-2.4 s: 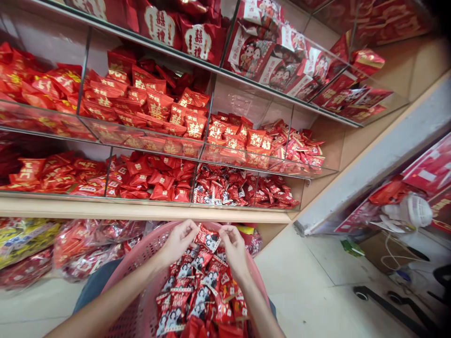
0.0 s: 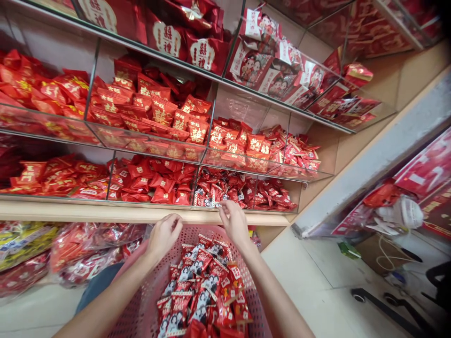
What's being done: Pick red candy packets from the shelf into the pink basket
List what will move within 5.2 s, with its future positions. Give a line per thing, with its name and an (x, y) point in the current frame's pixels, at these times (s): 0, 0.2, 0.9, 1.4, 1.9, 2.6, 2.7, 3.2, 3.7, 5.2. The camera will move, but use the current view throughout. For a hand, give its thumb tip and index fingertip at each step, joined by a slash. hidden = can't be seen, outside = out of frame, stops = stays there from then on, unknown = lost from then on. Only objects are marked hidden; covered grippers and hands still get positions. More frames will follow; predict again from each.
red candy packet with couple print: hidden hidden (206, 197) (205, 228) (206, 235) (210, 239) (206, 236) (202, 247) stops
left hand: (180, 221)/(180, 224) (179, 221)/(180, 225) (180, 222)/(180, 226) (199, 231)/(195, 241) (208, 246)/(203, 250) (209, 249)/(203, 256) (206, 243)/(202, 254) (203, 243)/(204, 254) (207, 243)/(204, 253) (175, 222)/(168, 224)
right hand: (222, 208)/(217, 205) (206, 200)/(203, 194) (206, 204)/(205, 197) (207, 230)/(210, 229) (217, 230)/(214, 232) (224, 228)/(220, 236) (229, 227)/(225, 232) (231, 229)/(228, 233) (229, 229)/(225, 234) (228, 231)/(223, 238)

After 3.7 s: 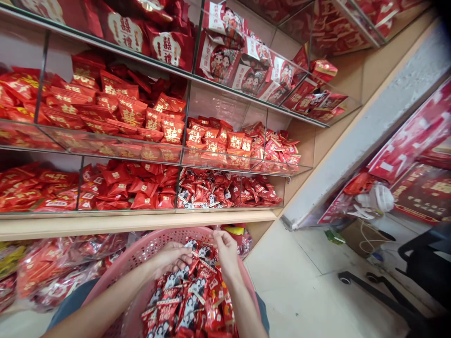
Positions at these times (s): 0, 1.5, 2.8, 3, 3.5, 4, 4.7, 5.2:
red candy packet with couple print: hidden hidden hidden hidden (220, 183) (194, 228) (180, 253) (180, 257)
left hand: (194, 246)/(192, 257) (159, 228)/(152, 231) (154, 233)/(151, 231) (154, 234)/(151, 232) (154, 234)/(150, 232) (166, 237)/(170, 233) (176, 239)/(181, 244) (176, 241)/(176, 252)
right hand: (215, 230)/(212, 236) (214, 232)/(209, 240) (219, 181)/(219, 173) (219, 180)/(218, 173) (218, 187)/(219, 173) (195, 241)/(193, 224) (197, 245)/(196, 250) (196, 249)/(195, 258)

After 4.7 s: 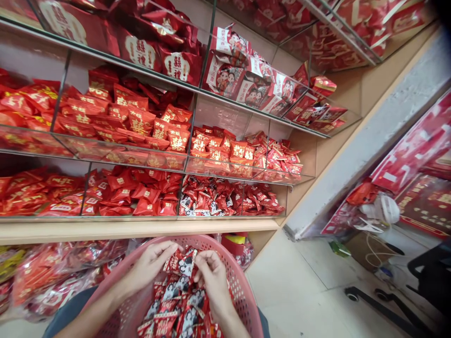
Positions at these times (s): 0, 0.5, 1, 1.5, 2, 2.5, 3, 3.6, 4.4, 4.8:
red candy packet with couple print: (181, 262) (181, 266) (177, 268) (201, 259) (206, 259) (200, 257) (200, 257) (200, 257) hidden hidden
red candy packet with couple print: hidden hidden hidden hidden hidden hidden hidden (221, 202) (177, 257) (174, 263)
left hand: (178, 247)/(182, 253) (178, 249)/(177, 261) (177, 248)/(167, 262) (179, 254)/(180, 265) (179, 252)/(180, 261) (178, 254)/(180, 260) (177, 253)/(176, 263) (179, 253)/(177, 263) (175, 250)/(176, 250) (175, 246)/(171, 255)
right hand: (198, 254)/(197, 260) (197, 259)/(196, 267) (194, 261)/(192, 268) (210, 254)/(208, 265) (215, 248)/(217, 250) (218, 240)/(219, 244) (226, 201)/(226, 199) (225, 201)/(223, 202) (185, 277)/(179, 270) (184, 278)/(183, 275)

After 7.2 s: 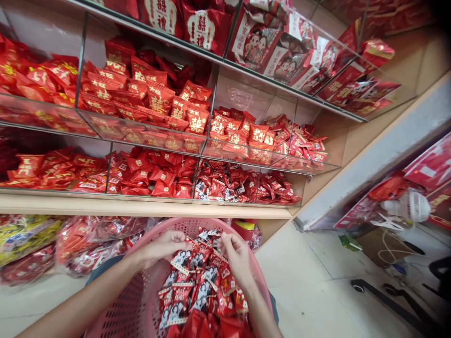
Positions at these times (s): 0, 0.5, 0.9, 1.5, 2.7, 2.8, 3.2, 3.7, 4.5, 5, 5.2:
red candy packet with couple print: hidden hidden hidden hidden (215, 187) (217, 187) (224, 199) (206, 245) (203, 235) stops
left hand: (196, 246)/(184, 249) (196, 277)/(183, 276) (197, 280)/(182, 273) (199, 281)/(181, 273) (194, 236)/(181, 246) (194, 236)/(181, 246) (194, 232)/(183, 243) (197, 235)/(193, 243) (192, 228)/(188, 238) (189, 227)/(183, 237) (189, 225)/(185, 235)
right hand: (223, 235)/(219, 246) (229, 232)/(225, 244) (235, 230)/(231, 241) (235, 231)/(229, 241) (211, 190)/(220, 184) (213, 190)/(221, 186) (229, 192)/(223, 198) (213, 235)/(197, 244) (200, 247)/(199, 257) (199, 252)/(202, 263) (201, 249)/(201, 258)

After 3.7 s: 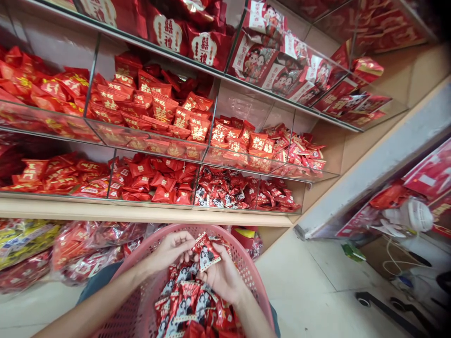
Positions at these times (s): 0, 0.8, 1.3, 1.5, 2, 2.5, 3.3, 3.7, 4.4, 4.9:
red candy packet with couple print: (206, 253) (203, 242) (200, 244) (200, 242) (192, 257) (199, 242) (193, 268) (192, 269) (193, 267) (199, 268)
left hand: (197, 242)/(193, 250) (192, 234)/(188, 245) (189, 233)/(183, 244) (189, 232)/(185, 242) (194, 239)/(192, 246) (195, 238)/(198, 235) (198, 280)/(191, 273) (194, 277)/(188, 270) (197, 272)/(191, 268) (200, 280)/(195, 265)
right hand: (213, 242)/(197, 251) (200, 255)/(198, 265) (199, 259)/(201, 271) (201, 256)/(201, 266) (203, 257)/(201, 270) (209, 248)/(204, 257) (225, 240)/(220, 251) (210, 253)/(212, 268) (217, 245)/(216, 260) (223, 242)/(221, 255)

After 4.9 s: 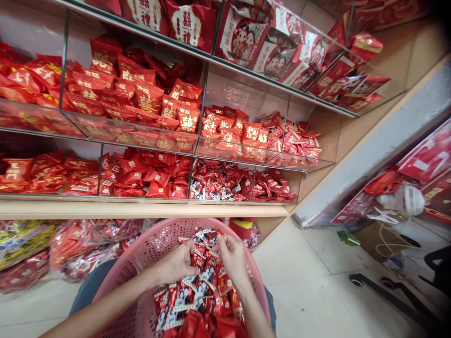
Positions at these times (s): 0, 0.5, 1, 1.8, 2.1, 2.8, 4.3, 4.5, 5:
red candy packet with couple print: hidden hidden hidden (243, 186) (242, 186) (187, 245) (186, 250) stops
left hand: (198, 271)/(193, 258) (203, 269)/(197, 255) (205, 265)/(192, 261) (192, 235)/(182, 246) (192, 235)/(183, 246) (188, 226)/(193, 231) (189, 229)/(188, 234) stops
right hand: (219, 234)/(218, 247) (219, 235)/(217, 248) (218, 235)/(217, 250) (234, 196)/(238, 196) (237, 195)/(237, 197) (200, 255)/(195, 257) (196, 260)/(197, 276) (195, 261)/(196, 278) (196, 259)/(196, 274)

